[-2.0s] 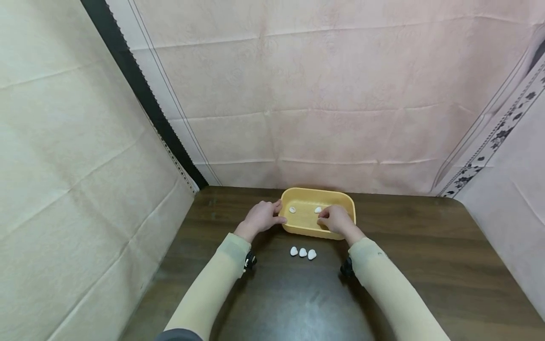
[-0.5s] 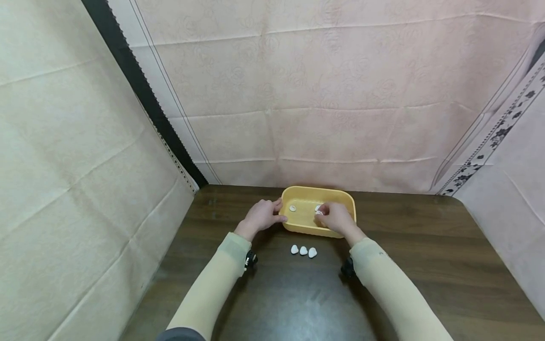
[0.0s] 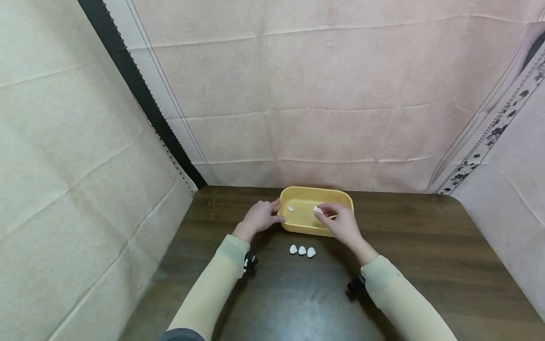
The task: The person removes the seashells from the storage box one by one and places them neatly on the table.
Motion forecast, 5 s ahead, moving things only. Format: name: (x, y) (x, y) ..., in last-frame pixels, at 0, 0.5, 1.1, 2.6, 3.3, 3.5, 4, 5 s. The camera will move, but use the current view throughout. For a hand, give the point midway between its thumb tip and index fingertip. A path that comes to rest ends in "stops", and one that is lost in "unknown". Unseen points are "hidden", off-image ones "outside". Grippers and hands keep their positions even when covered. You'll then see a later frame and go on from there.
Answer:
small white seashell: (318, 210) (320, 228) (323, 250) (321, 255) stops
right hand: (313, 212) (312, 247) (319, 253) (320, 258) (319, 257) (319, 257) (322, 251) (322, 217)

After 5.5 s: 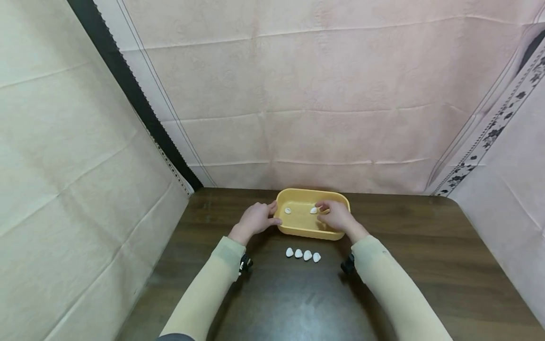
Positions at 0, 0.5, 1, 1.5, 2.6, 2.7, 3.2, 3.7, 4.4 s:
small white seashell: (313, 210) (313, 210) (313, 210) (314, 210) (311, 212) (311, 212) (308, 208) (318, 225) (331, 259)
right hand: (315, 212) (313, 212) (313, 213) (311, 212) (310, 215) (310, 215) (305, 210) (315, 225) (328, 260)

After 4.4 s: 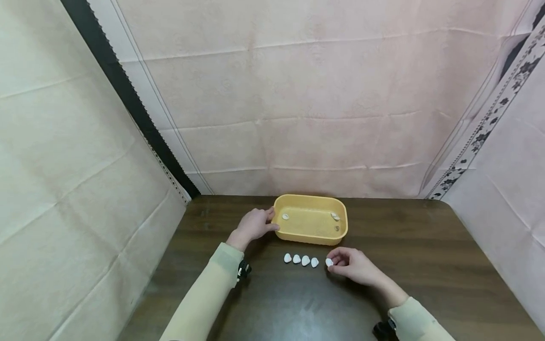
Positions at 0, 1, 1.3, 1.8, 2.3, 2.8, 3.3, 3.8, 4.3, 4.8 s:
right hand: (326, 264) (323, 265) (322, 266) (321, 265) (322, 264) (320, 263) (320, 264) (321, 263) (322, 254) (306, 225)

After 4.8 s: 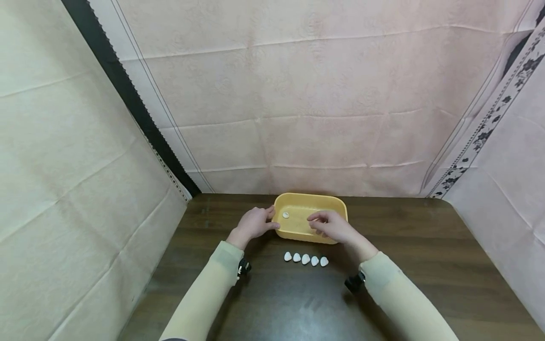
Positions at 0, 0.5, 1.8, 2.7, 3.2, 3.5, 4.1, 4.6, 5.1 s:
small white seashell: (285, 215) (285, 215) (285, 215) (287, 217) (289, 216) (294, 215) (305, 220) (322, 224) (337, 238)
right hand: (307, 224) (294, 219) (285, 216) (284, 219) (287, 217) (291, 216) (302, 222) (319, 227) (333, 240)

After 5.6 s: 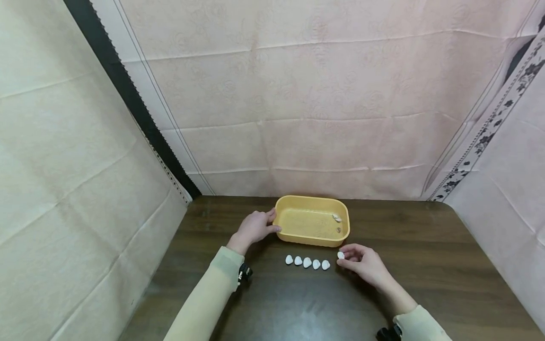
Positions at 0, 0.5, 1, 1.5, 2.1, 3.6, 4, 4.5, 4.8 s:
small white seashell: (341, 255) (339, 263) (339, 266) stops
right hand: (337, 257) (336, 266) (335, 269) (333, 268) (333, 268) (332, 267) (339, 254) (326, 219) (320, 212)

